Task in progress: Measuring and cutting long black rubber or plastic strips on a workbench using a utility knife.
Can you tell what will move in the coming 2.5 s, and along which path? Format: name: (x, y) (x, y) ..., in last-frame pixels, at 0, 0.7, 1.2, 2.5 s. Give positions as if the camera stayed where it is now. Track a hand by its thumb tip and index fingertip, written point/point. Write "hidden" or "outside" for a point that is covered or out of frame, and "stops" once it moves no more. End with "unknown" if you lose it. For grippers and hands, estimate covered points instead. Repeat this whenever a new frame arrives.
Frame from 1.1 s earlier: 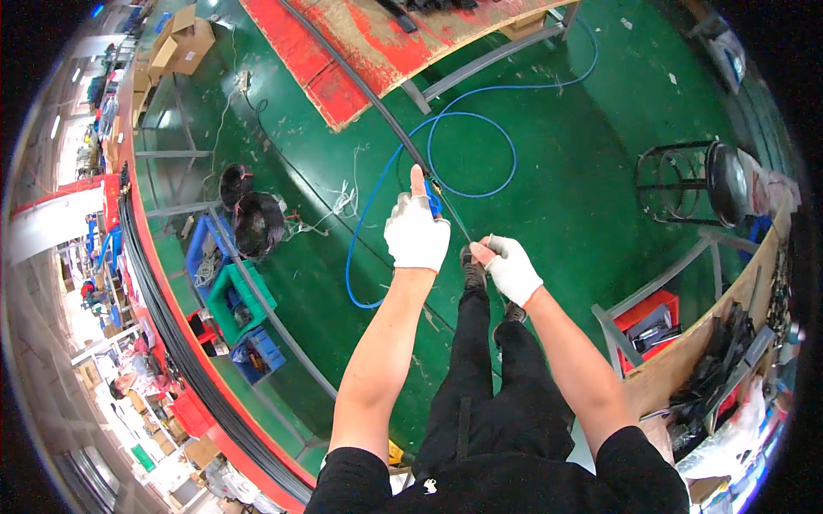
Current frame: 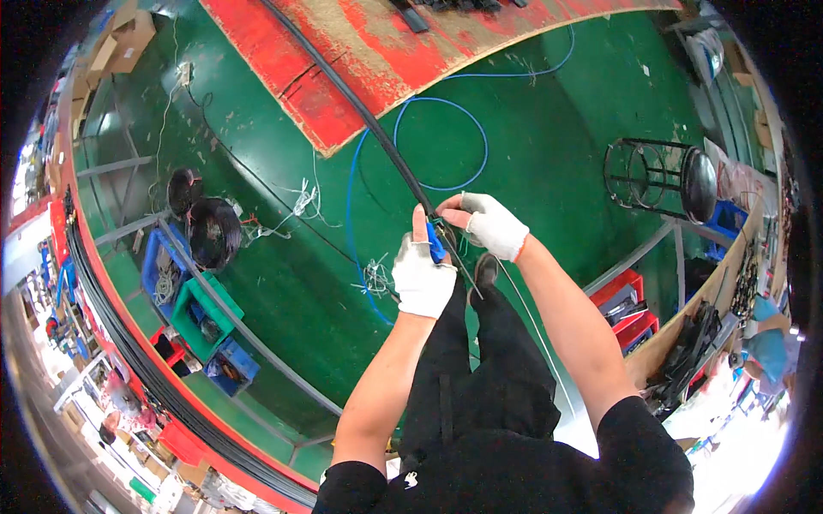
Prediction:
long black rubber strip: (350, 94) (352, 102) (352, 105) (376, 121)
left hand: (436, 253)/(415, 205) (446, 241)/(418, 206) (449, 239)/(415, 208) (455, 239)/(427, 200)
right hand: (447, 215)/(442, 215) (448, 226)/(440, 215) (454, 224)/(453, 214) (484, 238)/(483, 232)

